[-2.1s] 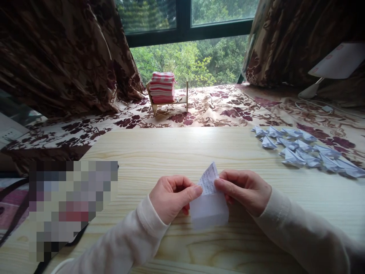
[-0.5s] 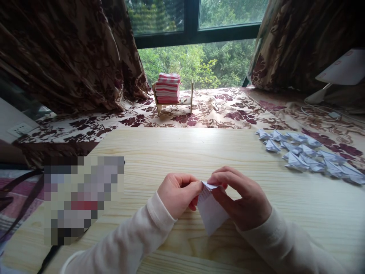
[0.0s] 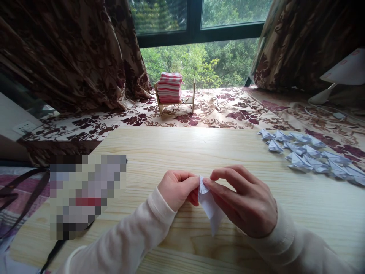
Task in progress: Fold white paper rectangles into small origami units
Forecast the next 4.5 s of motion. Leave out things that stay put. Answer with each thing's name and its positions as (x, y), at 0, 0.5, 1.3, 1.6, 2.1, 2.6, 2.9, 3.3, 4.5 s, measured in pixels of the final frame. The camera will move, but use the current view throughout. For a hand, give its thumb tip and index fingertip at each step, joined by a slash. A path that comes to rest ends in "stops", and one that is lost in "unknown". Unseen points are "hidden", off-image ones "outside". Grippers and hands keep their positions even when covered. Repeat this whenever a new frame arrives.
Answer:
white paper sheet with printed text: (210, 205) (210, 202) (210, 196) (210, 197) (207, 197) (207, 211) (204, 213) (201, 208) (206, 208)
left hand: (206, 181)/(203, 190) (204, 178)/(203, 189) (202, 180)/(204, 186) (202, 180)/(200, 187) (207, 182)/(205, 189) (205, 186)/(207, 192) (203, 185)/(204, 192) (201, 181)/(201, 189) (204, 187)/(212, 181)
right hand: (215, 190)/(203, 184) (215, 188)/(202, 184) (217, 181)/(209, 176) (217, 182)/(211, 183) (215, 182)/(212, 186) (212, 185)/(210, 187) (214, 190)/(207, 188) (211, 192)/(203, 190) (211, 191)/(201, 189)

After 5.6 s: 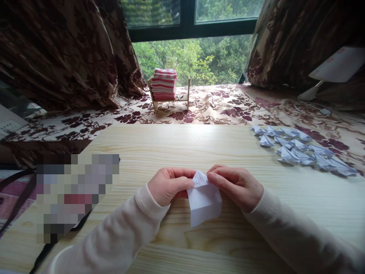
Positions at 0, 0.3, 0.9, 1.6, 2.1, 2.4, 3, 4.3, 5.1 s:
white paper sheet with printed text: (204, 198) (206, 201) (207, 202) (208, 202) (207, 189) (204, 196) (206, 206) (215, 225) (214, 212)
left hand: (200, 185)/(205, 175) (200, 186)/(205, 176) (207, 185)/(203, 189) (205, 186)/(200, 200) (204, 188)/(201, 194) (202, 184)/(202, 191) (203, 187)/(202, 200) (201, 191)/(197, 200) (201, 184)/(199, 196)
right hand: (207, 176)/(208, 189) (207, 176)/(211, 190) (207, 175)/(216, 192) (205, 177)/(209, 189) (209, 174)/(209, 186) (208, 177)/(208, 190) (207, 181)/(209, 189) (205, 195)/(216, 207) (206, 190)/(207, 197)

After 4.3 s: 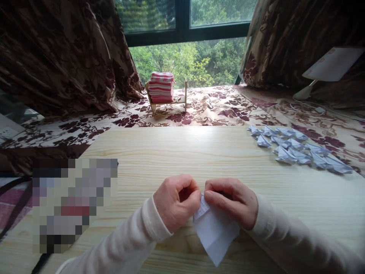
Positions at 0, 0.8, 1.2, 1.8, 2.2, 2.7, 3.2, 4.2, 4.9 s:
white paper sheet with printed text: (214, 228) (213, 216) (217, 215) (213, 163) (205, 163) (189, 161) (199, 163) (202, 167) (200, 207)
left hand: (200, 194)/(196, 203) (199, 188)/(198, 199) (198, 188)/(193, 200) (198, 174)/(194, 178) (206, 184)/(203, 190) (194, 180)/(190, 188) (200, 179)/(197, 186) (204, 181)/(204, 186) (108, 208)/(114, 190)
right hand: (204, 198)/(215, 210) (205, 194)/(206, 200) (212, 189)/(217, 201) (212, 167)/(216, 177) (206, 182)/(200, 182) (217, 167)/(217, 173) (204, 180)/(208, 189) (205, 183)/(202, 183) (204, 195)/(195, 182)

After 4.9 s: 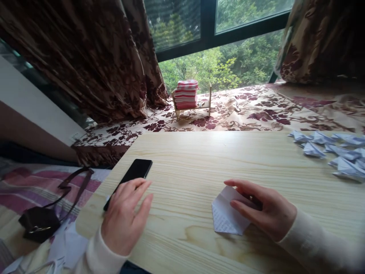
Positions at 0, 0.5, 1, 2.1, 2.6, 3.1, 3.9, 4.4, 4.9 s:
white paper sheet with printed text: (231, 211) (233, 212) (233, 215) (229, 214) stops
left hand: (151, 196)/(153, 183) (120, 200)/(120, 187) (223, 256)/(218, 234) (221, 238)/(227, 216) (223, 240)/(227, 216) (224, 241)/(228, 217) (224, 242)/(227, 216) (223, 241)/(228, 216) (232, 245)/(231, 215)
right hand: (235, 200)/(225, 186) (232, 207)/(226, 188) (235, 200)/(229, 185) (234, 200)/(224, 204) (236, 216)/(229, 214) (239, 219)/(228, 214) (232, 214)/(230, 216) (239, 218)/(231, 219) (239, 218)/(228, 216)

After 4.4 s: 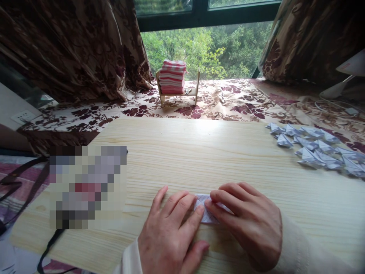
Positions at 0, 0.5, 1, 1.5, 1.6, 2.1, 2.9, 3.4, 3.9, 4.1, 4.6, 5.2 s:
white paper sheet with printed text: (206, 209) (207, 209) (209, 209) (210, 208) (212, 208) (212, 208) (209, 209) (206, 207) (213, 205) (216, 206) (206, 208) (214, 207)
left hand: (201, 235)/(208, 208) (210, 238)/(211, 208) (209, 235)/(211, 209) (208, 235)/(211, 210) (206, 233)/(210, 211) (211, 240)/(214, 213) (191, 212)/(199, 200) (201, 209)/(203, 204) (197, 207)/(205, 201) (199, 213)/(206, 204) stops
right hand: (219, 212)/(210, 211) (219, 211)/(208, 208) (230, 220)/(211, 208) (232, 213)/(216, 201) (238, 214)/(222, 199) (224, 207)/(213, 197) (224, 206)/(212, 196) (210, 202)/(203, 197) (238, 200)/(224, 189) (252, 196)/(237, 184) (206, 204)/(201, 196) (244, 186)/(229, 180)

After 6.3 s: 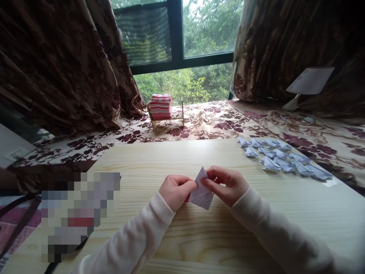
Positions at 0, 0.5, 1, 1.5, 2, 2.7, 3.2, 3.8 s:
white paper sheet with printed text: (201, 190) (192, 194) (195, 190) (195, 188) (197, 189) (196, 192) (200, 181) (198, 179)
left hand: (197, 185)/(196, 195) (189, 184)/(189, 195) (191, 183)/(191, 192) (193, 187)/(198, 188) (196, 185)/(199, 188) (199, 183)/(199, 193) (195, 182)/(190, 181) (193, 180)/(190, 183)
right hand: (202, 181)/(200, 183) (199, 189)/(192, 188) (199, 188)/(191, 186) (202, 188)/(190, 183) (199, 181)/(200, 189) (200, 180)/(201, 190) (206, 172)/(205, 180) (205, 172)/(204, 181)

